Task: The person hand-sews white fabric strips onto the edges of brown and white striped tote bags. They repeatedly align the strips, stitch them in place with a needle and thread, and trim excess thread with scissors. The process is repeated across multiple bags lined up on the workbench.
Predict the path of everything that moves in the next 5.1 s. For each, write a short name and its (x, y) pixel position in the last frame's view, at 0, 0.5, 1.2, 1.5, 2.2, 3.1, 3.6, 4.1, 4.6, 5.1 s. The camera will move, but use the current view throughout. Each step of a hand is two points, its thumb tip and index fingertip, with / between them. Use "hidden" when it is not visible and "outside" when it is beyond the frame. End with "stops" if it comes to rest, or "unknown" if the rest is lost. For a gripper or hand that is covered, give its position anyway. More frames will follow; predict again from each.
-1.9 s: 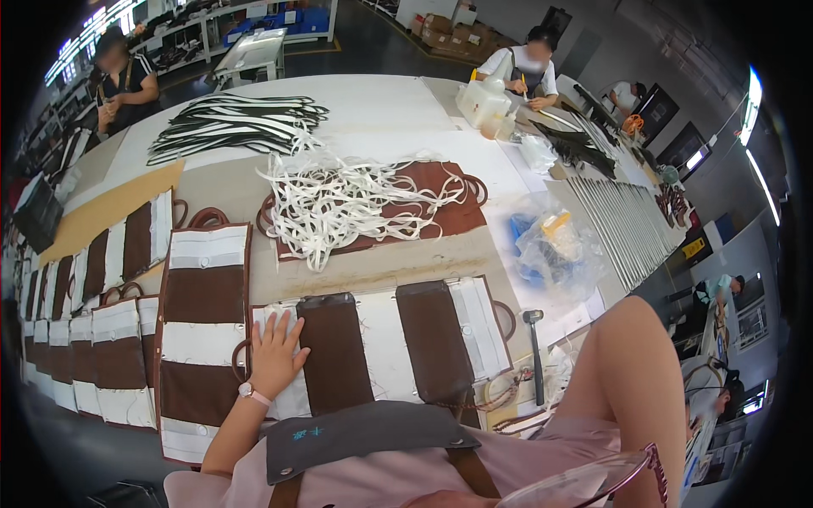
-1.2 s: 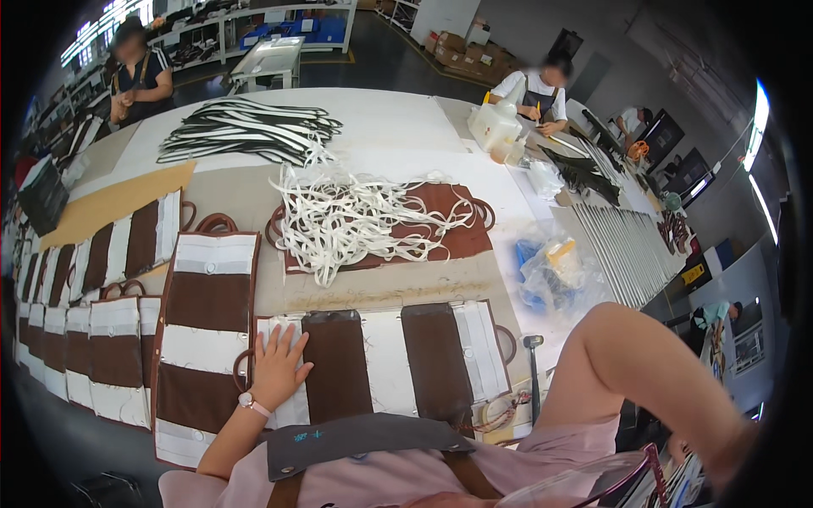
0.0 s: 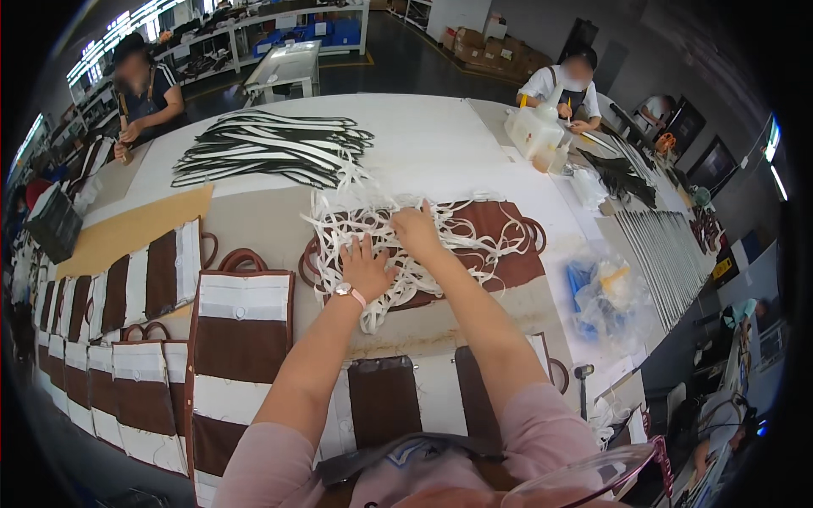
white fabric strip: hidden (485, 340) (420, 433) (416, 426) (445, 388) (428, 399) (434, 394) (439, 381) stops
left hand: (394, 271)/(384, 251) (440, 301)/(442, 263) (322, 445)/(325, 436) (309, 434)/(313, 431) (333, 405)/(335, 396) (333, 372)/(333, 364) (321, 371)/(319, 369) (309, 373)/(317, 361) (295, 377)/(303, 360) (308, 400)/(320, 378)
right hand: (399, 223)/(398, 222) (486, 352)/(476, 350) (476, 421)/(480, 423) (511, 403)/(516, 405) (392, 397)/(387, 378) (366, 408)/(359, 398) (361, 399)/(358, 395) (340, 375)/(346, 377) stops

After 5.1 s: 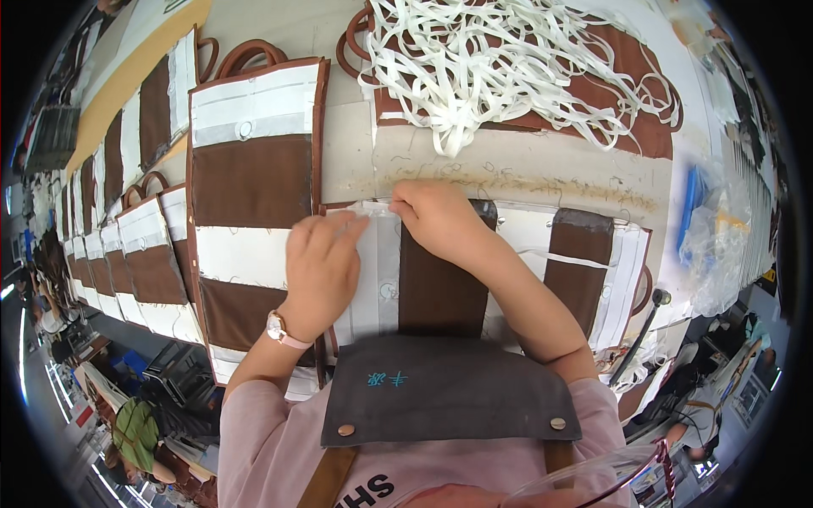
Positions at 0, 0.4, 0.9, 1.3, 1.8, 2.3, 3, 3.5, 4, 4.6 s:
white fabric strip: (530, 251) (531, 250) (522, 249) (523, 250) (522, 251) (538, 249) (554, 253) (554, 252) (553, 250) (491, 223)
left hand: (343, 247)/(363, 219) (359, 257)/(381, 227) (363, 250)/(373, 214) (368, 252)/(376, 214) (369, 250)/(378, 213) (378, 254)/(379, 211) (387, 253)/(386, 209) (389, 253)/(398, 210) (413, 258)/(411, 210) (414, 259)/(412, 210)
right hand: (393, 206)/(401, 207) (392, 204)/(402, 206) (391, 202)/(399, 205) (394, 204)/(400, 205) (393, 204)/(401, 205) (425, 218)/(435, 218) (435, 210)/(446, 214) (433, 208)/(445, 212) (432, 208)/(443, 212) (500, 230)/(510, 232)

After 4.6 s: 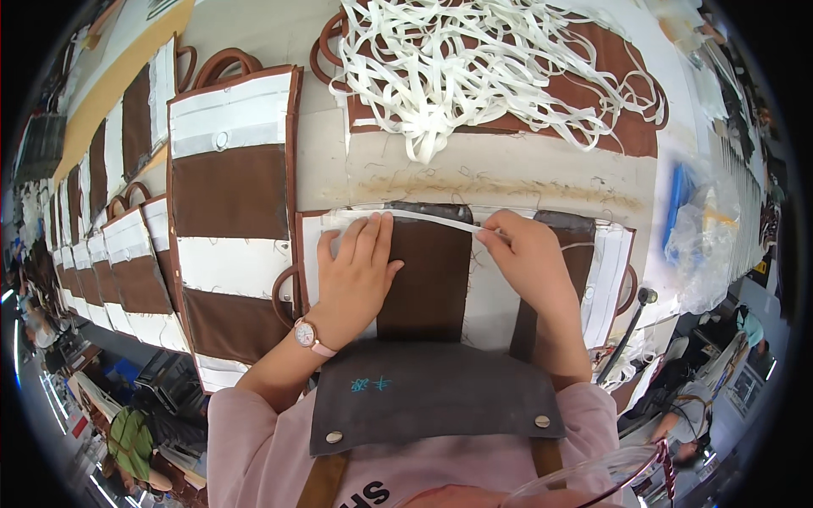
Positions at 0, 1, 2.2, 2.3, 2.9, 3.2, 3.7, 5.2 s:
white fabric strip: (469, 227) (483, 216) (478, 215) (478, 215) (476, 215) (496, 219) (490, 218) (534, 220)
left hand: (393, 264)/(389, 215) (399, 268)/(403, 216) (412, 267)/(411, 212) (413, 269)/(410, 212) (441, 267)/(443, 209) (452, 271)/(464, 213) (452, 273)/(466, 216) (507, 268)/(529, 219)
right hand: (479, 234)/(489, 236) (492, 215)/(508, 218) (487, 214)/(502, 219) (487, 214)/(502, 219) (484, 213)/(500, 217) (531, 234)/(543, 238) (547, 221)/(558, 226) (586, 227)/(592, 232)

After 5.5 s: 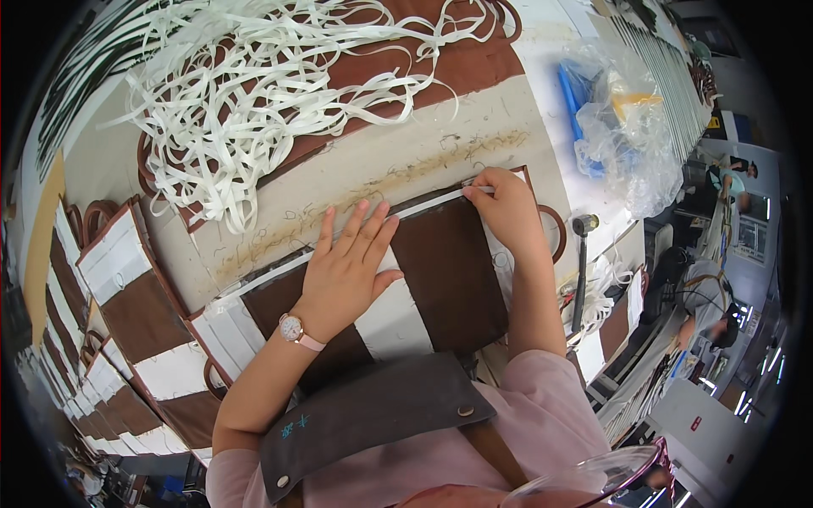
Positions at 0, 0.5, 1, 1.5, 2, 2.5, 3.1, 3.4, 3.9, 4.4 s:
white fabric strip: (401, 215) (415, 209) (337, 246) (335, 246) (345, 242) stops
right hand: (466, 191)/(479, 191) (465, 190)/(477, 190) (465, 193)/(476, 193) (478, 189)/(486, 188) (476, 187)/(484, 186) (482, 185)/(495, 173) (489, 208)/(486, 180) stops

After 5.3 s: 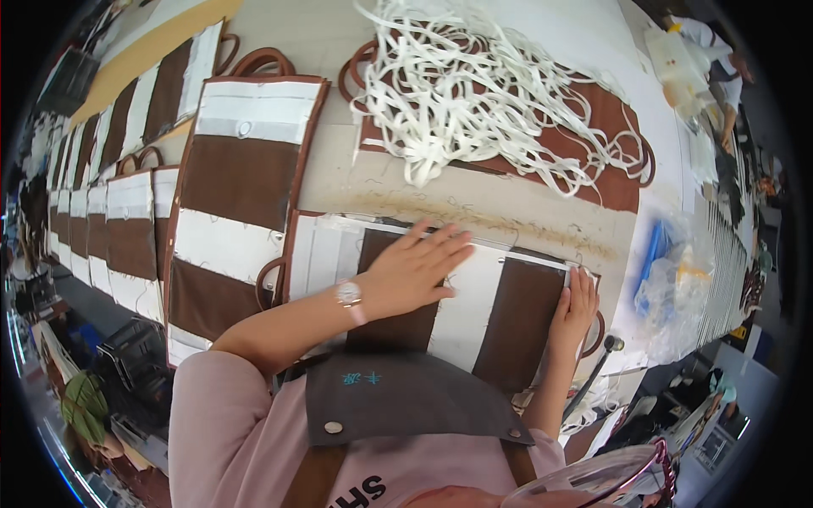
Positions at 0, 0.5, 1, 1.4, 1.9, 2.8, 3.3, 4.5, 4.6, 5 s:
white fabric strip: (480, 248) (463, 245) (456, 244) (448, 243) (461, 245) (440, 243) stops
left hand: (448, 295)/(470, 249) (369, 284)/(367, 230) (358, 288)/(356, 238) (347, 285)/(345, 234) (345, 285)/(338, 241) (344, 278)/(338, 230) (337, 271)/(329, 224) (327, 265)/(327, 223) (333, 270)/(331, 226) (338, 269)/(341, 227)
right hand: (566, 290)/(575, 270) (385, 228)/(388, 211) (363, 226)/(365, 219) (360, 228)/(356, 219) (348, 237)/(338, 225) (351, 220)/(348, 211) (350, 229)/(340, 218) (354, 230)/(351, 223) stops

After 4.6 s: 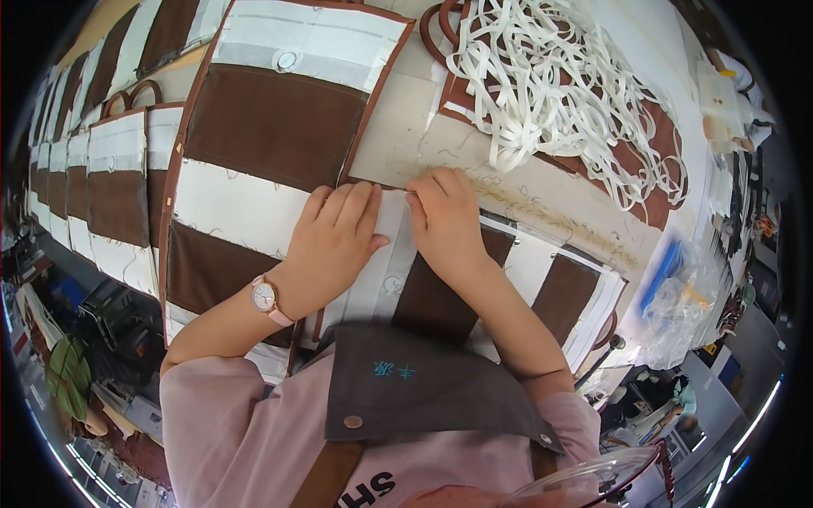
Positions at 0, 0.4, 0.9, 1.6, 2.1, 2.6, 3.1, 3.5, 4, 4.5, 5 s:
small thread scissors on a red cord: hidden hidden hidden (586, 390) (568, 365) (581, 414) (654, 377) (550, 306) (426, 212) (426, 204) (424, 201)
left hand: (375, 242)/(384, 193) (380, 242)/(395, 196) (383, 240)/(394, 196) (372, 170)/(376, 160) (375, 156)/(375, 148) (380, 165)/(380, 156) (395, 179)/(400, 172) (391, 186)/(393, 179) (389, 196)/(392, 193) (392, 186)/(392, 182) (391, 187)/(393, 184)
right hand: (411, 195)/(412, 191) (411, 199)/(408, 191) (418, 202)/(419, 190) (511, 319)/(516, 314) (564, 364)/(559, 366) (580, 420)/(584, 419) (659, 397)/(668, 392) (544, 305)/(551, 288) (422, 218)/(443, 219) (420, 212)/(439, 217) (420, 209)/(438, 214)

